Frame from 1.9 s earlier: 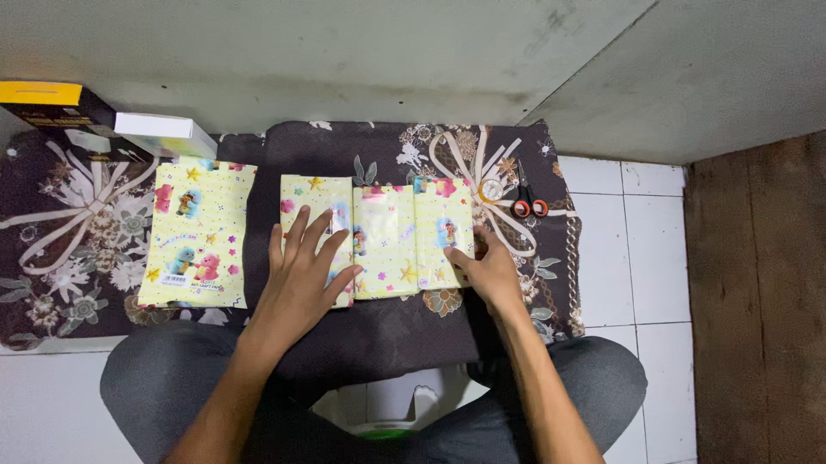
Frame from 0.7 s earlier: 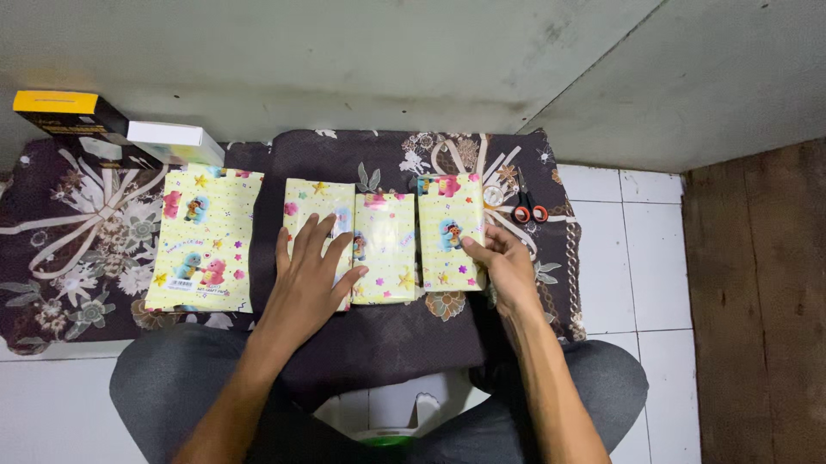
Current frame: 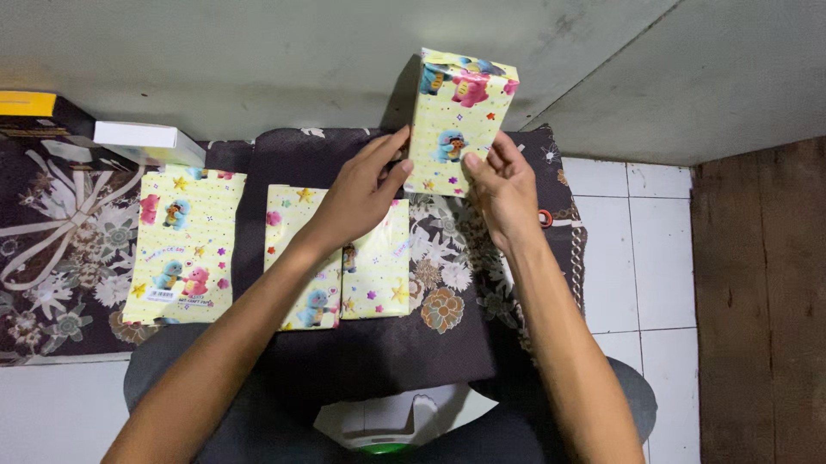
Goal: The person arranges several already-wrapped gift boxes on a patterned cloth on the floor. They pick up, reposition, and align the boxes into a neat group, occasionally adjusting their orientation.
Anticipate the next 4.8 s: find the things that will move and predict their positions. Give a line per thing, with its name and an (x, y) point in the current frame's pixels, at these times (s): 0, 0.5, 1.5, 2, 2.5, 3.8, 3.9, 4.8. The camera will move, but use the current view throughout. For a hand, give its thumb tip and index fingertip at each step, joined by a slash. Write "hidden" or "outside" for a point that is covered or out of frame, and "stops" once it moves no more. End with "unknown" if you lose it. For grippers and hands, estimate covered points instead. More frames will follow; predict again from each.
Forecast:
yellow wrapped gift box: (458, 124) (444, 122) stops
yellow wrapped gift box: (378, 262) (378, 262) (378, 262) (378, 262) (378, 262) (379, 253) (379, 252) (339, 99)
left hand: (413, 163)/(409, 124) (405, 166)/(400, 127) (410, 168)/(395, 121) (409, 169)/(400, 122) (402, 164)/(392, 118) (360, 276)/(356, 249) (360, 275)/(355, 249) (304, 151)/(288, 95)
right hand: (468, 157)/(475, 126) (454, 150)/(462, 118) (450, 146)/(463, 118) (452, 145)/(464, 116) (453, 145)/(468, 118) (391, 269)/(396, 250) (396, 269)/(403, 250) (357, 141)/(377, 102)

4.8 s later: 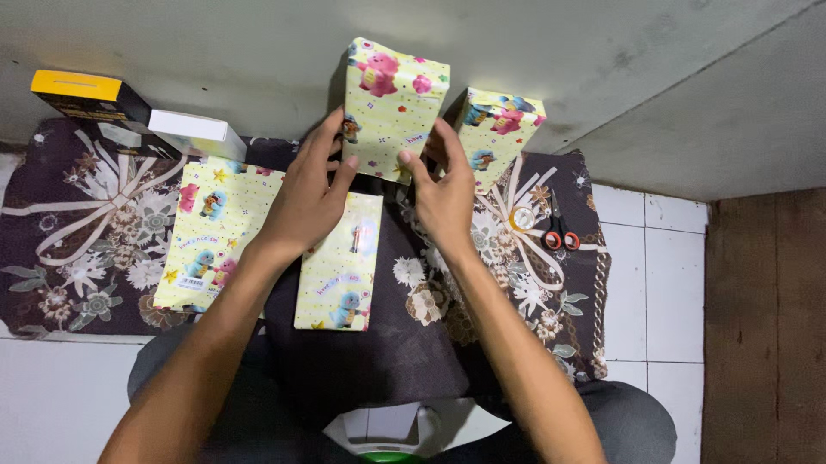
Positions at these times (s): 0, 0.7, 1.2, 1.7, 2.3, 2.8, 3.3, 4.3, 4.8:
yellow wrapped gift box: (391, 111) (367, 123) stops
yellow wrapped gift box: (339, 262) (339, 262) (339, 262) (339, 262) (338, 259) (359, 256) (398, 247) (413, 226) (411, 228)
left hand: (354, 159)/(344, 104) (338, 163)/(315, 125) (337, 161)/(315, 124) (340, 180)/(312, 145) (337, 211)/(323, 187) (343, 217)/(313, 214) (355, 235)/(323, 244) (362, 228)/(334, 242) (349, 162)/(313, 140)
right hand: (402, 152)/(426, 116) (384, 157)/(400, 123) (382, 157)/(399, 125) (393, 214)/(404, 188) (293, 318)/(367, 240) (335, 318)/(375, 235) (419, 307)/(406, 240) (445, 270)/(434, 227) (484, 195)/(509, 168)

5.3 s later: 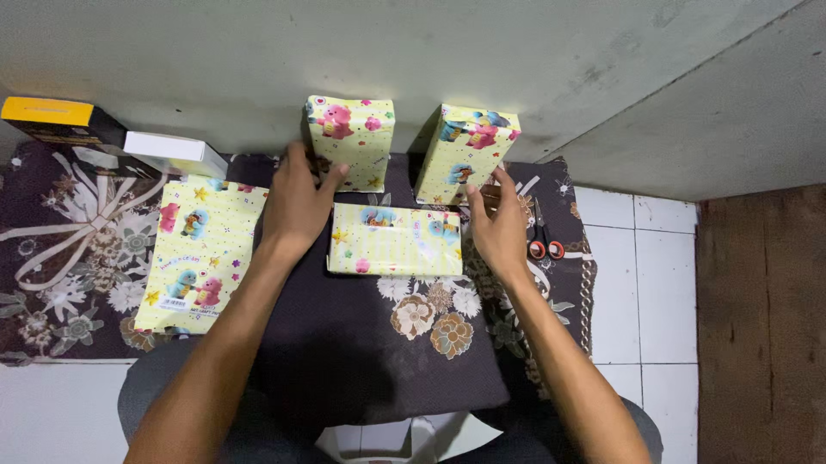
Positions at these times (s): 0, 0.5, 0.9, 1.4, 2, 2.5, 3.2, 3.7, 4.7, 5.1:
left hand: (343, 168)/(315, 157) (343, 166)/(318, 152) (334, 163)/(319, 157) (337, 164)/(312, 151) (369, 282)/(354, 206) (372, 276)/(356, 208) (378, 285)/(357, 216) (479, 291)/(480, 263) (500, 257)/(513, 238) (496, 252)/(511, 226)
right hand: (470, 188)/(494, 169) (471, 182)/(489, 164) (475, 176)/(490, 162) (472, 186)/(493, 165) (443, 277)/(449, 232) (449, 273)/(458, 231) (452, 274)/(460, 230) (540, 258)/(551, 231) (541, 250)/(555, 232) (534, 248)/(557, 236)

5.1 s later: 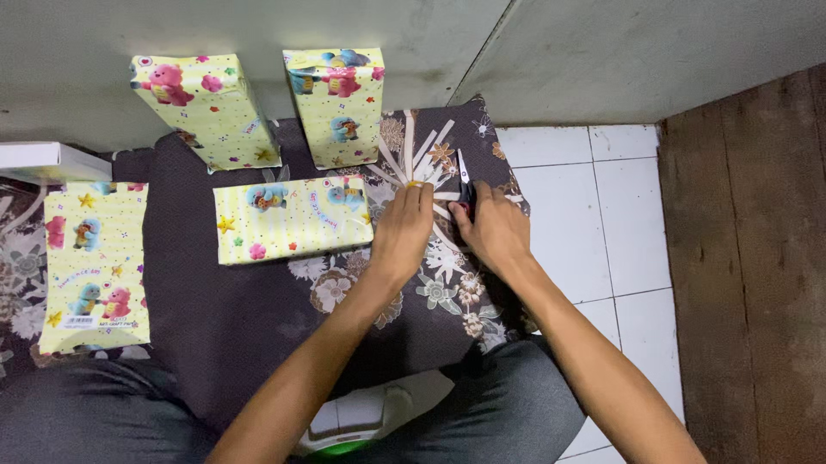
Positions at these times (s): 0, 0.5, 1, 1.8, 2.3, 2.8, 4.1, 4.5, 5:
red and black scissors: (465, 189) (463, 201) (453, 262) (463, 267) (465, 268) (465, 269) (457, 282) stops
small roll of clear tape: (417, 188) (416, 232) (418, 274) (427, 272) (428, 270) (437, 268) hidden hidden hidden
left hand: (415, 218)/(424, 187) (426, 257)/(432, 232) (416, 289)/(422, 261) (422, 285)/(430, 262) (428, 282)/(429, 255) (437, 281)/(438, 245) (306, 278)/(293, 217) (301, 284)/(281, 211) (280, 275)/(245, 196)
right hand: (454, 206)/(480, 190) (456, 215)/(479, 216) (445, 268)/(471, 260) (457, 267)/(486, 264) (457, 264)/(484, 263) (463, 256)/(484, 262) (335, 274)/(332, 217) (309, 276)/(307, 204) (293, 265)/(304, 191)

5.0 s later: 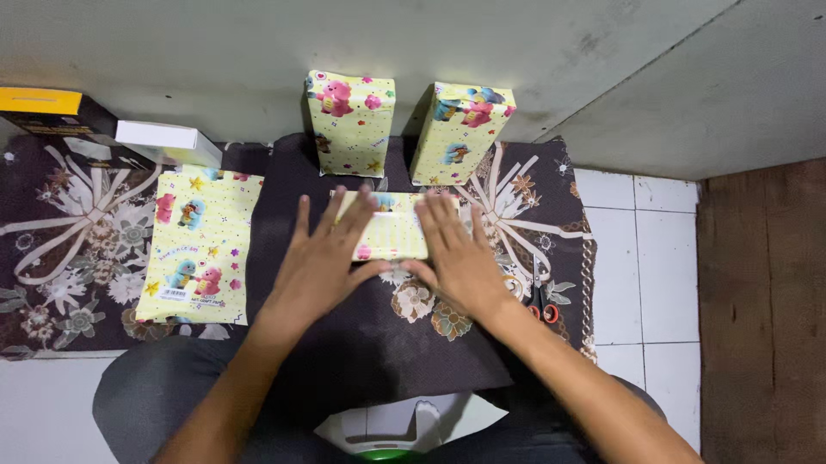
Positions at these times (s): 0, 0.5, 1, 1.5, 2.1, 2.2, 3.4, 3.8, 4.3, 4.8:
left hand: (389, 270)/(371, 195) (367, 264)/(349, 198) (366, 254)/(346, 196) (367, 268)/(344, 189) (340, 144)/(299, 97) (340, 142)/(307, 100) (345, 141)/(328, 119) (345, 141)/(331, 123) (346, 143)/(331, 125) (343, 159)/(308, 137)
right hand: (400, 263)/(420, 198) (423, 255)/(445, 196) (414, 264)/(421, 202) (423, 271)/(432, 192) (480, 144)/(509, 113) (477, 140)/(500, 111) (469, 138)/(477, 112) (469, 139)/(476, 113) (470, 140)/(477, 113) (466, 162)/(491, 134)

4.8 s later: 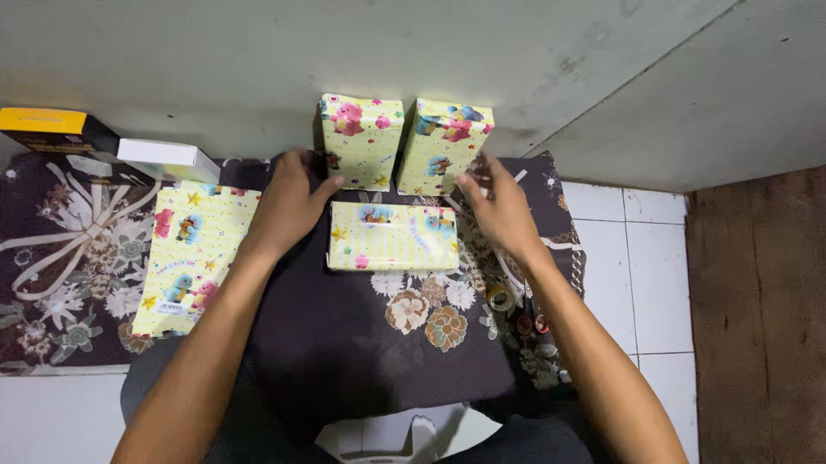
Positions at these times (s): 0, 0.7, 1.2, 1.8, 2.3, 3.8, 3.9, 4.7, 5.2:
left hand: (341, 177)/(307, 156) (351, 274)/(345, 192) (348, 274)/(344, 189) (360, 196)/(336, 157) (351, 165)/(335, 114) (382, 252)/(372, 203) (390, 271)/(387, 212) (356, 272)/(361, 212) (351, 262)/(347, 210)
right hand: (458, 178)/(481, 151) (429, 274)/(428, 190) (429, 276)/(429, 192) (442, 184)/(462, 144) (469, 151)/(463, 107) (419, 229)/(419, 176) (409, 252)/(414, 199) (391, 281)/(398, 218) (395, 278)/(405, 216)

